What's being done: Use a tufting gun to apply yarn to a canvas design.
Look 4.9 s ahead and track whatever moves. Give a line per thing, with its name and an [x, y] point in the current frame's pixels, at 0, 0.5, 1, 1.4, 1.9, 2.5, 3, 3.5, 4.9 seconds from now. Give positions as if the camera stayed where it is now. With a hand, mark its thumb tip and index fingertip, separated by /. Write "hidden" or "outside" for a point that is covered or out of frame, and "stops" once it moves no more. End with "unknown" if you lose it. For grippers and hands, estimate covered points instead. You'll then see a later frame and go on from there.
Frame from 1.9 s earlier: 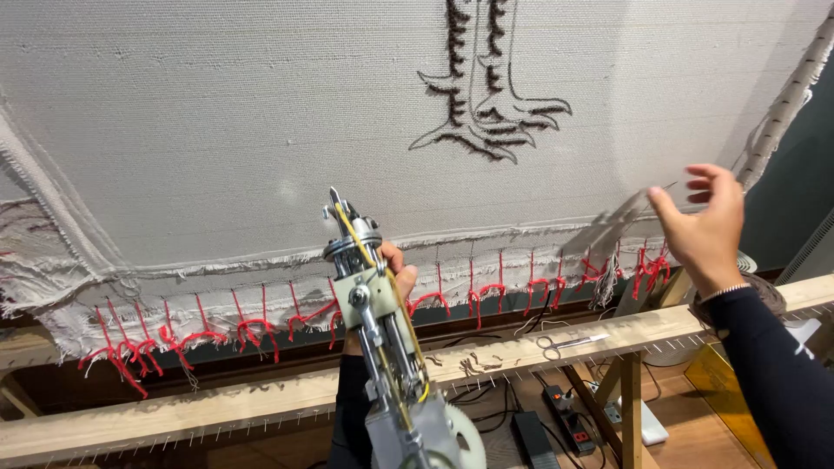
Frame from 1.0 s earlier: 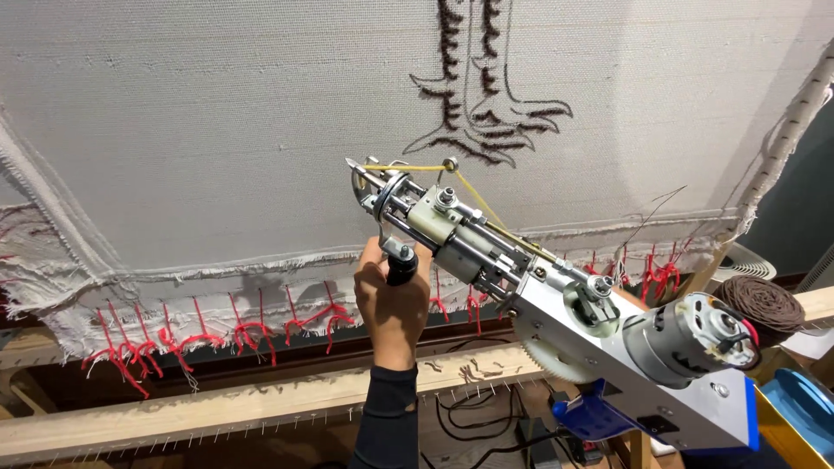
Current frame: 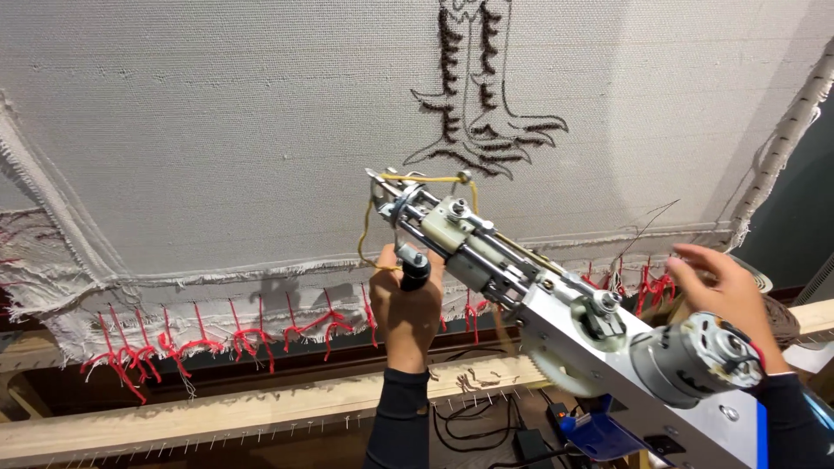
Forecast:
silver and blue tufting gun: [569, 323] [622, 346] [583, 312] [580, 311] [576, 297] [537, 257] [572, 265] [543, 244] [575, 239]
yellow yarn strand: [450, 180] [518, 188] [529, 194] [529, 193] [457, 173] [403, 170] [409, 169] [392, 165] [424, 176]
left hand: [435, 250]/[422, 258] [481, 249]/[453, 251] [451, 245]/[431, 257] [450, 244]/[428, 255] [448, 243]/[437, 274] [425, 247]/[393, 265] [440, 254]/[440, 282] [429, 252]/[433, 283] [448, 273]/[440, 287]
right hand: [674, 265]/[675, 248] [598, 268]/[584, 258] [649, 238]/[635, 252] [663, 237]/[650, 252] [662, 311]/[647, 297] [592, 356]/[591, 337] [692, 348]/[636, 318] [667, 303]/[602, 299] [655, 316]/[613, 312]

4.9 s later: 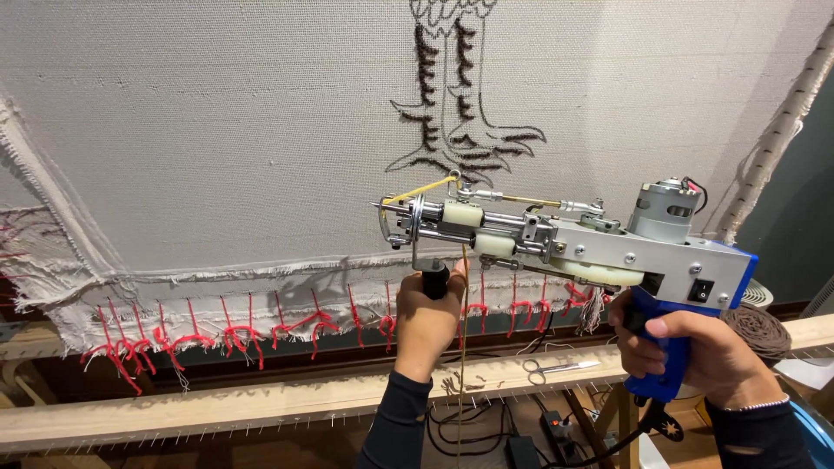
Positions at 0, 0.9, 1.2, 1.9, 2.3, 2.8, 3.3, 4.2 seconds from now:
silver and blue tufting gun: [580, 249] [581, 249] [583, 249] [563, 258] [558, 261] [558, 264] [557, 264] [599, 257]
yellow yarn strand: [437, 184] [432, 183] [432, 182] [422, 199] [417, 203] [419, 205] [418, 205] [443, 194]
left hand: [456, 277]/[449, 290] [455, 270]/[439, 293] [450, 281]/[431, 285] [449, 281]/[432, 299] [444, 280]/[432, 305] [446, 282]/[431, 306] [445, 284]/[426, 301] [496, 296]/[485, 270]
right hand: [655, 326]/[616, 321] [651, 327]/[608, 323] [652, 326]/[610, 321] [629, 331]/[600, 329] [621, 333]/[586, 325] [621, 334]/[586, 330] [622, 334]/[583, 328] [682, 328]/[642, 322]

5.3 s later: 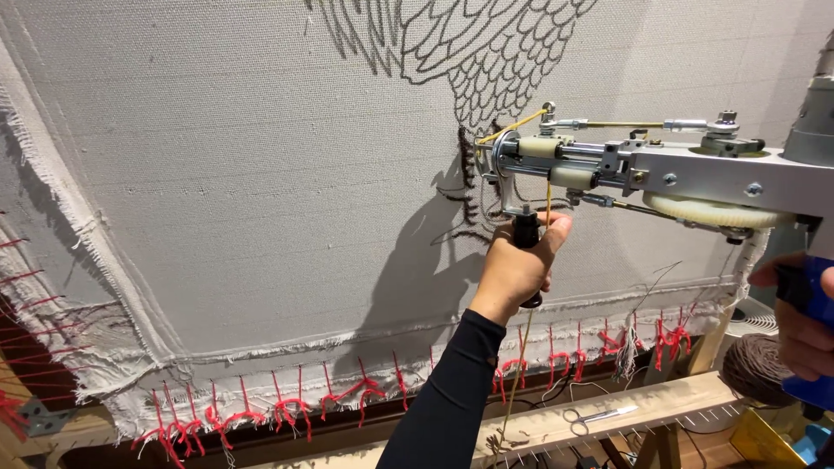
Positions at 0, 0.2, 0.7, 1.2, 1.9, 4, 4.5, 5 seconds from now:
silver and blue tufting gun: [678, 173] [676, 170] [653, 174] [627, 188] [644, 177] [711, 179] [692, 182] [680, 182]
yellow yarn strand: [526, 120] [525, 118] [517, 116] [505, 112] [520, 101] [550, 108] [540, 119] [534, 121]
left hand: [565, 223]/[569, 227] [565, 220]/[569, 226] [559, 217]/[563, 226] [540, 206]/[541, 212] [546, 199]/[546, 204] [577, 224]/[588, 231] [574, 244]/[572, 255] [581, 238]/[575, 248]
right hand: [826, 282]/[751, 290] [819, 268]/[746, 273] [785, 282]/[724, 287] [709, 291]/[690, 286] [718, 281]/[699, 294] unknown

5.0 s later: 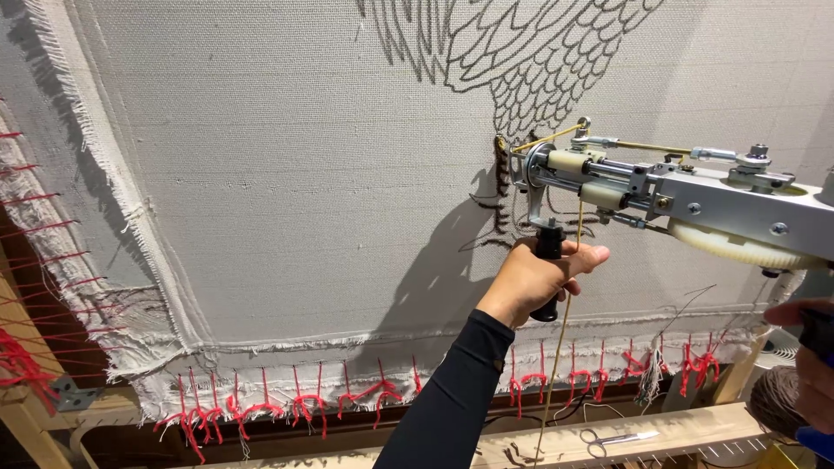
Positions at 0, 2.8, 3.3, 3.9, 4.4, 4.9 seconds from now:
silver and blue tufting gun: [710, 205] [730, 202] [717, 208] [677, 195] [663, 193] [666, 194]
yellow yarn strand: [562, 134] [574, 123] [564, 138] [547, 125] [542, 122] [545, 118]
left hand: [603, 255]/[596, 265] [587, 259]/[589, 264] [587, 283]/[578, 284] [585, 248]/[581, 250] [571, 229]/[570, 223] [565, 227]/[567, 223]

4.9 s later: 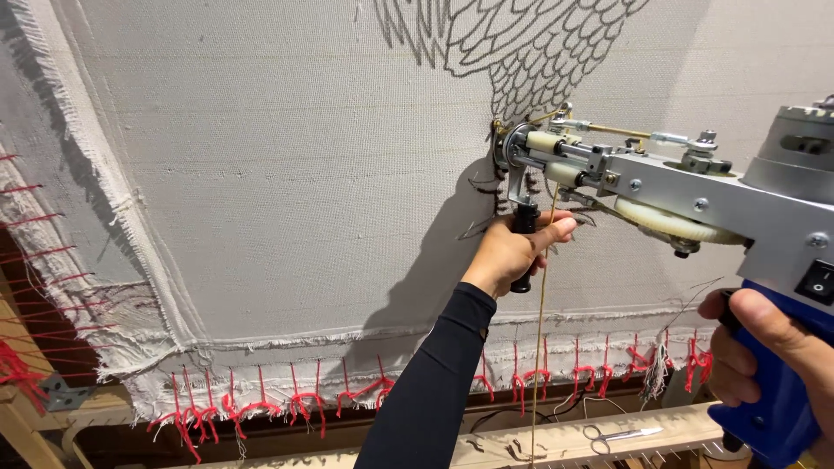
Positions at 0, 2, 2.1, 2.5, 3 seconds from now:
silver and blue tufting gun: [671, 190] [713, 199] [714, 196] [660, 200] [658, 185]
yellow yarn strand: [549, 115] [563, 130] [563, 128] [540, 118] [570, 99]
left hand: [570, 225]/[571, 220] [595, 266]/[590, 271] [597, 263]/[594, 266] [574, 214]/[581, 223] [568, 202]/[570, 211]

